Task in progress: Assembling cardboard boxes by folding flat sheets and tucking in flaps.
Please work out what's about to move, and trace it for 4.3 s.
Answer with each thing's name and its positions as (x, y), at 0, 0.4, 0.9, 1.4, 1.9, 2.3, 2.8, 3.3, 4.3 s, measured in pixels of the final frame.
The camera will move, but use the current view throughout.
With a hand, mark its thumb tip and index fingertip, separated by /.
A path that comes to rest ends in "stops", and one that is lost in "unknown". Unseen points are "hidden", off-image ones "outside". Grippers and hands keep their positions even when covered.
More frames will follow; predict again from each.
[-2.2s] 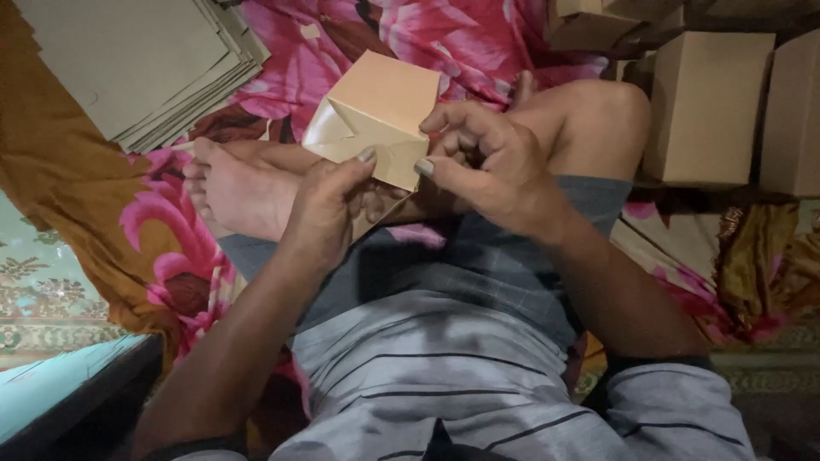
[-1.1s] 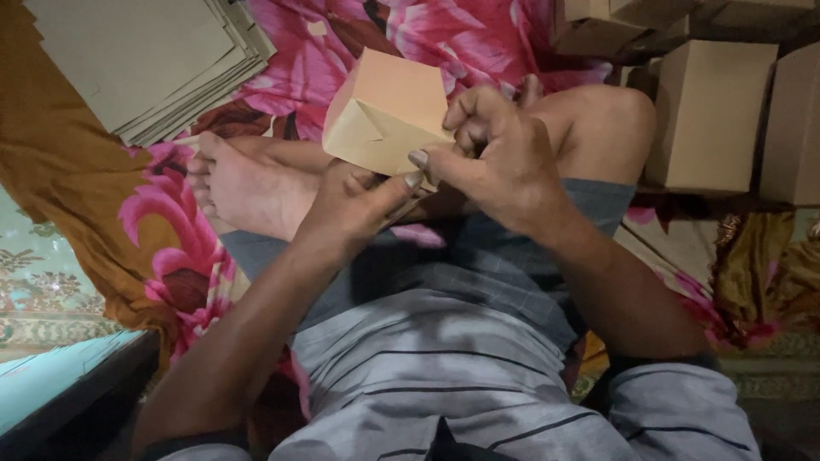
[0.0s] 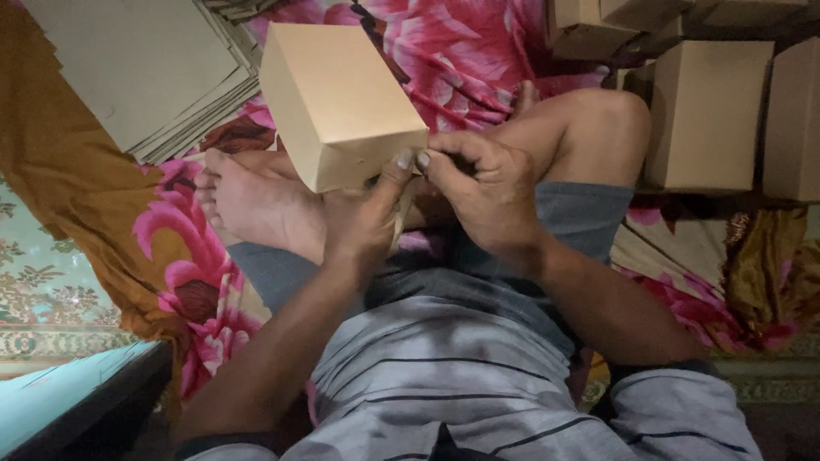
brown cardboard box with hinged lid: (341, 105) (356, 114) (362, 115) (366, 117) (353, 110) (353, 109) (362, 115) (397, 118) (413, 145)
left hand: (404, 151)/(386, 137) (408, 151)/(387, 130) (421, 156)/(404, 139) (415, 157)/(403, 142) (404, 145)/(383, 127) (407, 154)/(386, 132) (403, 167)/(388, 147) (435, 201)/(431, 221) (424, 218)/(421, 235)
right hand: (426, 153)/(421, 144) (423, 156)/(417, 152) (428, 158)/(424, 155) (432, 143)/(433, 139) (426, 160)/(422, 158) (429, 163)/(425, 163) (434, 151)/(432, 153) (493, 97)/(484, 103) (508, 126)/(496, 52)

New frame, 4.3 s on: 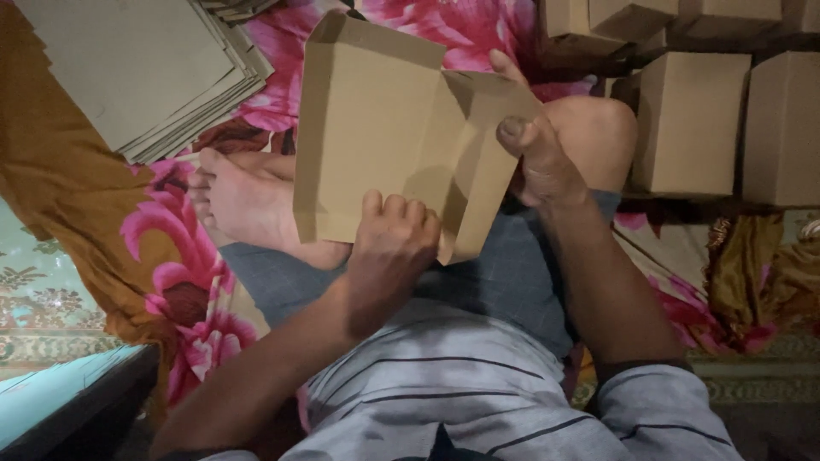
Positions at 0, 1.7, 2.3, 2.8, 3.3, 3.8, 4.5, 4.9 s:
brown cardboard box with hinged lid: (410, 147) (421, 102) (383, 103) (403, 105) (414, 107) (417, 122) (414, 137) (412, 145)
left hand: (420, 220)/(417, 236) (377, 170)/(397, 155) (365, 166)/(359, 149) (377, 151)/(369, 136) (374, 157)/(374, 137) (375, 154)/(373, 144) (276, 116)/(324, 101) (320, 134)/(333, 112)
right hand: (504, 128)/(491, 58) (538, 154)/(535, 62) (562, 108)/(497, 40) (491, 107)/(479, 69) (489, 109)/(481, 85) (497, 95)/(490, 97) (489, 93)/(487, 98) (483, 103)/(477, 102)

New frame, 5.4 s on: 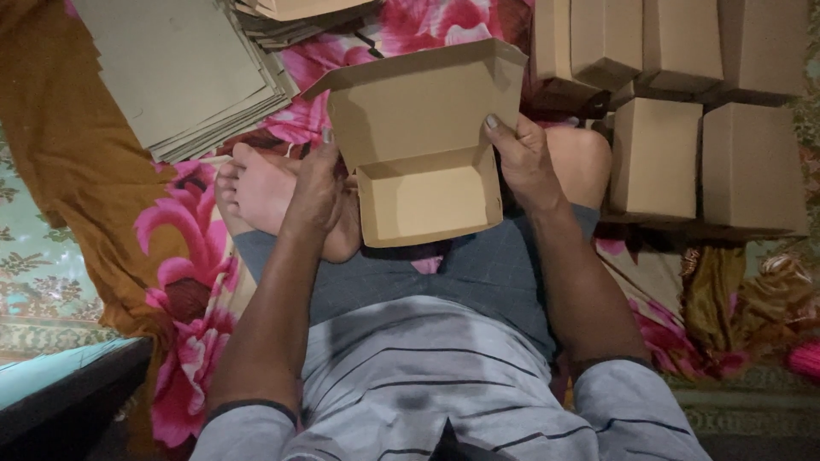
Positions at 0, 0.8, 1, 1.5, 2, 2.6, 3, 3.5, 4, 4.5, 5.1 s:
brown cardboard box with hinged lid: (420, 146) (419, 151) (416, 152) (412, 150) (412, 151) (409, 152) (412, 157) (420, 155) (424, 154) (430, 161) (437, 181)
left hand: (341, 132)/(359, 123) (344, 131)/(356, 130) (344, 129)/(355, 130) (320, 115)/(343, 108) (353, 142)/(348, 118) (348, 134)/(349, 123) (355, 135)/(356, 120) (360, 142)/(375, 132) (365, 146)/(383, 136) (374, 142)/(382, 139) (391, 195)/(387, 159)
right hand: (484, 115)/(473, 110) (479, 121)/(465, 116) (477, 124)/(463, 128) (475, 125)/(460, 121) (479, 124)/(464, 128) (481, 123)/(465, 117) (464, 132)/(464, 131) (487, 102)/(472, 93) (488, 101)/(472, 93) (495, 125)/(486, 109) (512, 146)/(508, 145)

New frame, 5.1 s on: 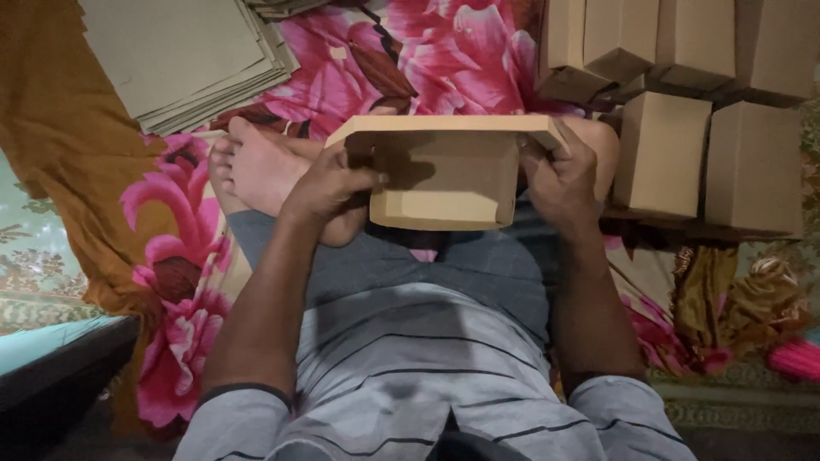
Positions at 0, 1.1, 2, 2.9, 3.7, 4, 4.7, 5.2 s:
brown cardboard box with hinged lid: (445, 166) (443, 181) (448, 195) (446, 181) (434, 237) (428, 238) stops
left hand: (396, 179)/(393, 141) (364, 124)/(385, 111) (406, 164)/(403, 133) (418, 179)/(427, 146) (394, 169)/(406, 152) (387, 175)/(397, 155) (385, 176)/(397, 156) (381, 179)/(395, 162)
right hand: (523, 134)/(519, 133) (492, 173)/(502, 147) (548, 191)/(553, 171) (486, 132)/(487, 109) (429, 167)/(418, 153) (461, 146)/(445, 127) (478, 164)/(471, 141) (469, 159)/(461, 164)

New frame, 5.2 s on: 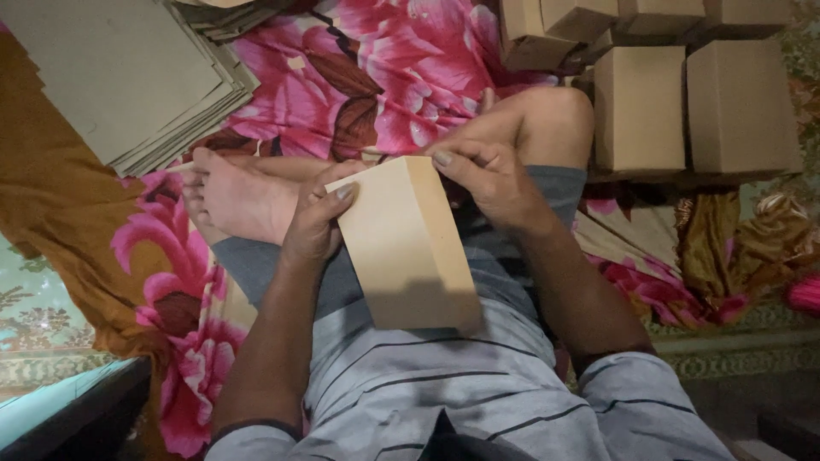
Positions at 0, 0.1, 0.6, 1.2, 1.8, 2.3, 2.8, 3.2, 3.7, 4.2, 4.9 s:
brown cardboard box with hinged lid: (407, 243) (408, 244) (398, 247) (385, 253) (387, 255) (390, 256) (387, 261) (389, 261) (391, 262) (382, 258) (393, 247)
left hand: (353, 188)/(365, 167) (352, 188)/(365, 169) (339, 194)/(356, 176) (325, 197)/(344, 175) (320, 203)/(341, 177) (324, 202)/(345, 183) (326, 201)/(351, 180) (327, 198)/(349, 177) (316, 190)/(369, 152) (314, 211)/(358, 148) (389, 283)/(334, 195)
right hand: (435, 155)/(428, 160) (433, 156)/(421, 157) (418, 181)/(409, 132) (389, 252)/(390, 180) (400, 225)/(385, 213) (388, 150)/(369, 138) (387, 172)/(380, 161) (391, 168)/(380, 159) (385, 170)/(371, 163) (405, 213)/(389, 149) (436, 265)/(453, 199)

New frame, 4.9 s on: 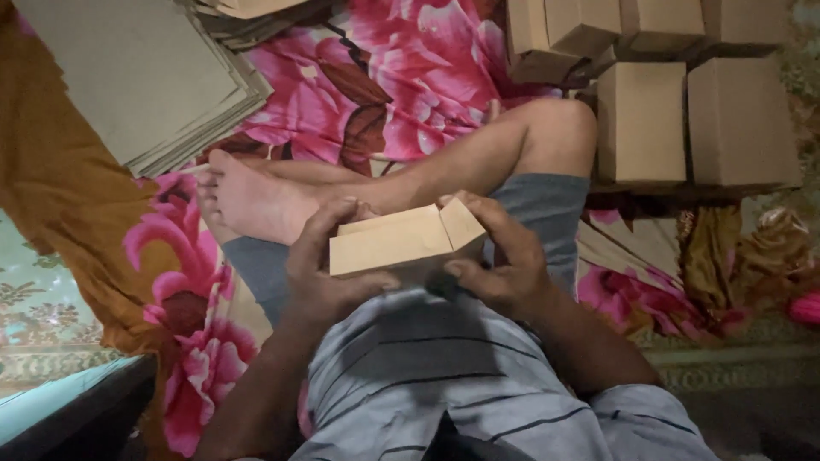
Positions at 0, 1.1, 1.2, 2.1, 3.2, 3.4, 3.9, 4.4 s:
brown cardboard box with hinged lid: (404, 250) (421, 251) (421, 248) (421, 243) (412, 234) (411, 233) (407, 228) (400, 228)
left hand: (398, 284)/(348, 198) (420, 296)/(397, 236) (411, 293)/(399, 240) (377, 237)/(386, 219) (377, 207)/(383, 207) (378, 204)/(379, 204) (372, 200)/(380, 199) (424, 259)/(407, 175)
right hand: (444, 268)/(462, 204) (487, 232)/(488, 214) (490, 228)/(490, 213) (469, 230)/(462, 208) (448, 218)/(445, 200) (450, 223)/(438, 206) (432, 230)/(425, 200) (425, 238)/(411, 211)

